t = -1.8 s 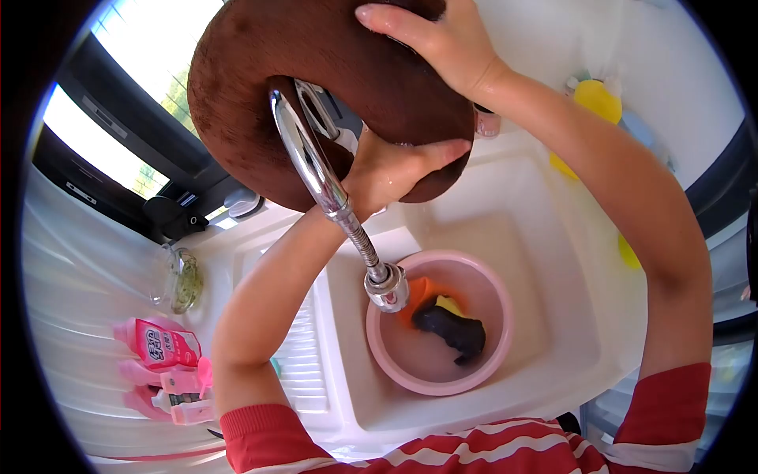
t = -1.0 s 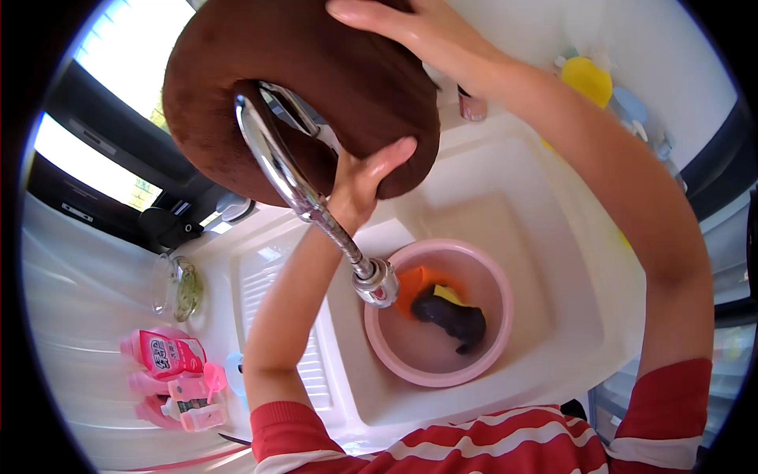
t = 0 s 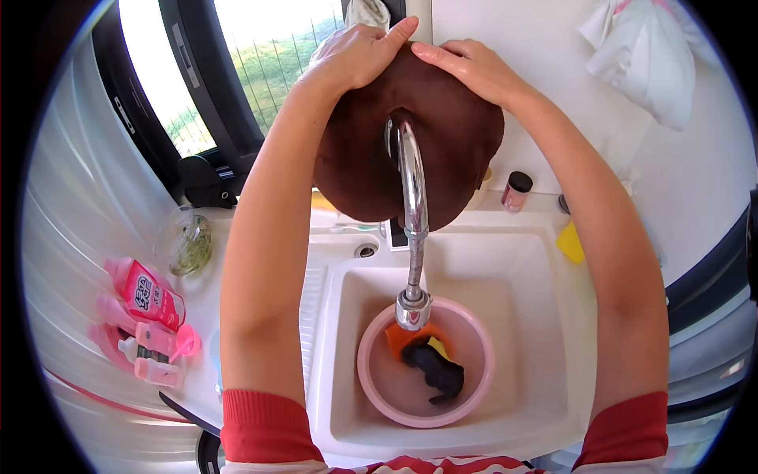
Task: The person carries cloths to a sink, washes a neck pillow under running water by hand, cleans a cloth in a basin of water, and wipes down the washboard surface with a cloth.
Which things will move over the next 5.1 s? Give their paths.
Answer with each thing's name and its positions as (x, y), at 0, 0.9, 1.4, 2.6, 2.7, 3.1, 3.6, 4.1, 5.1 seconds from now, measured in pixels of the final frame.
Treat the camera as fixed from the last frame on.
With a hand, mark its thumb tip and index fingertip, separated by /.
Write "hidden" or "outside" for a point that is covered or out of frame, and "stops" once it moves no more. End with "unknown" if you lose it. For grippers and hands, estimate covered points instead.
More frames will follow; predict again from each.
brown U-shaped neck pillow: (409, 124) (411, 113) (378, 129) (346, 159) (344, 160) (367, 159) (381, 111) (390, 132) (390, 135)
left hand: (414, 24)/(386, 45) (374, 13)/(356, 26) (307, 187)/(355, 173) (329, 222)/(322, 180) (333, 214)/(318, 170) (331, 209)/(329, 177) (316, 215)/(306, 156) (358, 260)/(339, 203) (323, 205)/(336, 185)
right hand: (415, 50)/(434, 61) (431, 30)/(452, 49) (443, 43)/(446, 42) (327, 182)/(338, 147) (332, 189)/(339, 149) (439, 184)/(475, 169) (466, 171)/(499, 127) (433, 229)/(431, 198) (384, 167)/(392, 190)

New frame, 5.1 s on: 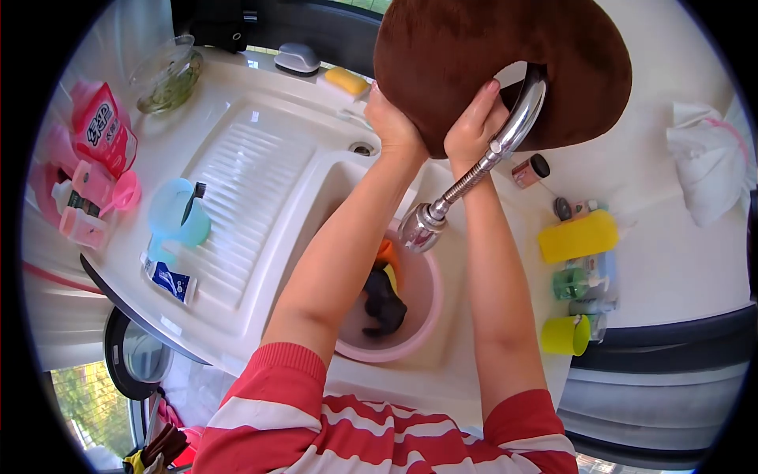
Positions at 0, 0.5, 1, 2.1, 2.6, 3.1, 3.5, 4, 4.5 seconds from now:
brown U-shaped neck pillow: (500, 57) (505, 59) (504, 106) (507, 81) (502, 65) (508, 70) (505, 58) stops
left hand: (377, 78)/(399, 66) (386, 76)/(406, 70) (398, 72)/(419, 56) (367, 73)/(408, 71) (371, 67)/(403, 59) (388, 71)/(414, 64) (381, 94)/(427, 79) (395, 70)/(412, 55) (392, 71)/(428, 65)
right hand: (496, 79)/(470, 103) (498, 82)/(472, 84) (474, 87)/(466, 86) (496, 87)/(463, 88) (493, 76)/(459, 90) (492, 78)/(467, 101) (491, 71)/(468, 79) (487, 58)/(462, 66) (490, 60)/(472, 65)

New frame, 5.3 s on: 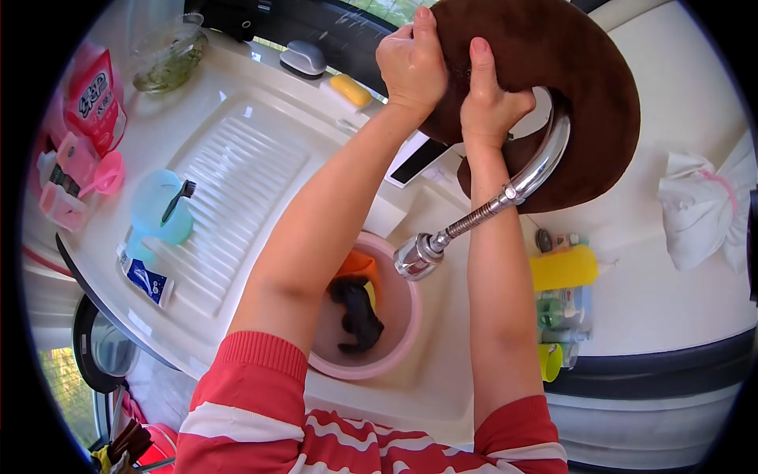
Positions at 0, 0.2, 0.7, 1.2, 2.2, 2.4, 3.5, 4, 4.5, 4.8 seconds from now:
brown U-shaped neck pillow: (535, 83) (534, 84) (525, 105) (538, 95) (548, 99) (547, 94) (532, 109) (527, 104) stops
left hand: (433, 13)/(434, 31) (423, 18)/(434, 51) outside/(506, 16) outside/(458, 9) (585, 15)/(532, 7) (562, 9)/(526, 1) (493, 44)/(477, 33) (473, 65)/(444, 43) (468, 66)/(457, 63) (469, 62)/(462, 56)
right hand: (470, 43)/(492, 43) (475, 44)/(495, 45) (516, 63)/(501, 52) (521, 36)/(525, 34) (547, 52)/(542, 44) (534, 45)/(534, 36) (512, 54)/(513, 52) (500, 66)/(493, 67) (480, 79)/(493, 78) (484, 73)/(491, 74)

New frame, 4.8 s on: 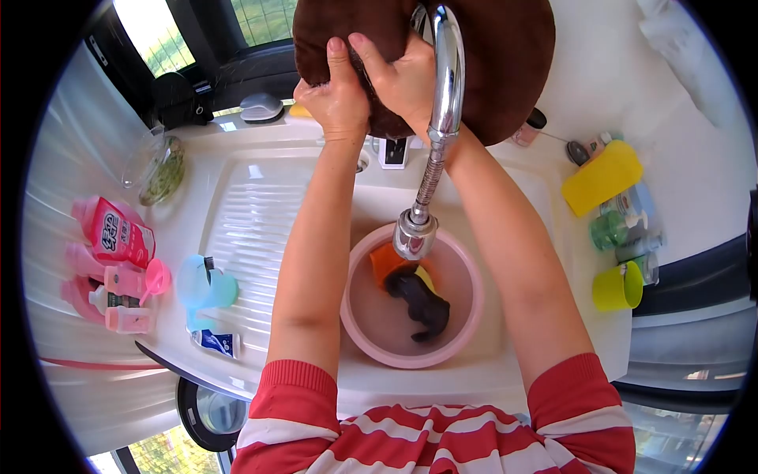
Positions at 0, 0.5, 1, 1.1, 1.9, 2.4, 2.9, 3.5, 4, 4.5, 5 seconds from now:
brown U-shaped neck pillow: (424, 38) (421, 42) (427, 54) (430, 55) (406, 76) (382, 81) (383, 83) (410, 31) (434, 35) (412, 34) (433, 17)
left hand: (337, 38)/(338, 36) (332, 105)/(360, 89) (322, 89)/(349, 79) (325, 86)/(353, 79) (328, 116)/(350, 92) (321, 121)/(342, 98) (320, 120)/(345, 99) (290, 94)/(314, 71) outside outside unknown
right hand: (349, 40)/(370, 31) (368, 110)/(405, 78) (363, 99)/(396, 86) (362, 97)/(399, 89) (362, 111)/(387, 104) (360, 129)/(386, 115) (465, 123)/(462, 119) (514, 131)/(553, 103) (553, 116)/(612, 60) outside outside

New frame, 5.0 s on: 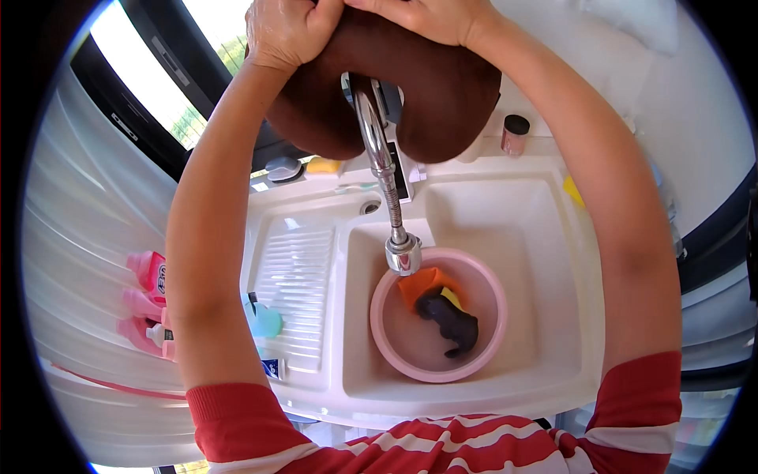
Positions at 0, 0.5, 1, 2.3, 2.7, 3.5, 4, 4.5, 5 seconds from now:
brown U-shaped neck pillow: (385, 69) (386, 94) (373, 97) (374, 92) (373, 95) (394, 75) (396, 75) (442, 100) (428, 119)
left hand: outside (465, 48)/outside (498, 75)/(459, 54) (509, 48)/(484, 42) (461, 315)/(464, 313) (382, 133)/(403, 141) (393, 129)/(416, 151) (402, 128)/(419, 129) (422, 155)/(420, 141)
right hand: outside (457, 109)/(476, 73) (447, 108)/(465, 75) (466, 89)/(467, 69) (474, 159)/(481, 185) (491, 122)/(471, 102) (481, 115)/(462, 90) (486, 114)/(469, 94) (518, 85)/(486, 86)

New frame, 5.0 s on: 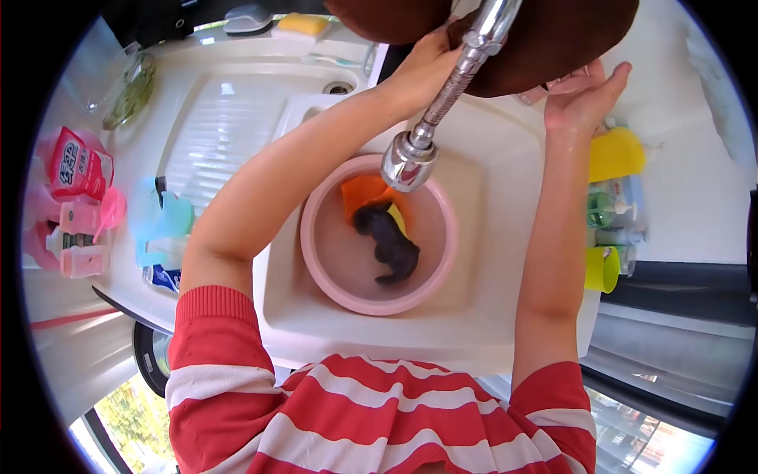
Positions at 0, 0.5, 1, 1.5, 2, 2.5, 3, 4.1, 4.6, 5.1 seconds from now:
brown U-shaped neck pillow: (497, 21) outside outside (465, 1) outside outside outside outside outside outside
left hand: (507, 53)/(482, 37) (577, 49)/outside (581, 32)/outside (565, 43)/outside (545, 80)/(547, 11) (563, 68)/(543, 16) (452, 77)/(464, 63) (516, 131)/(514, 94) (518, 139)/(518, 106) (513, 95)/(525, 80)
right hand: (626, 66)/(579, 37) (640, 46)/(609, 14) (637, 45)/(598, 14) (622, 41)/(586, 12) outside unknown

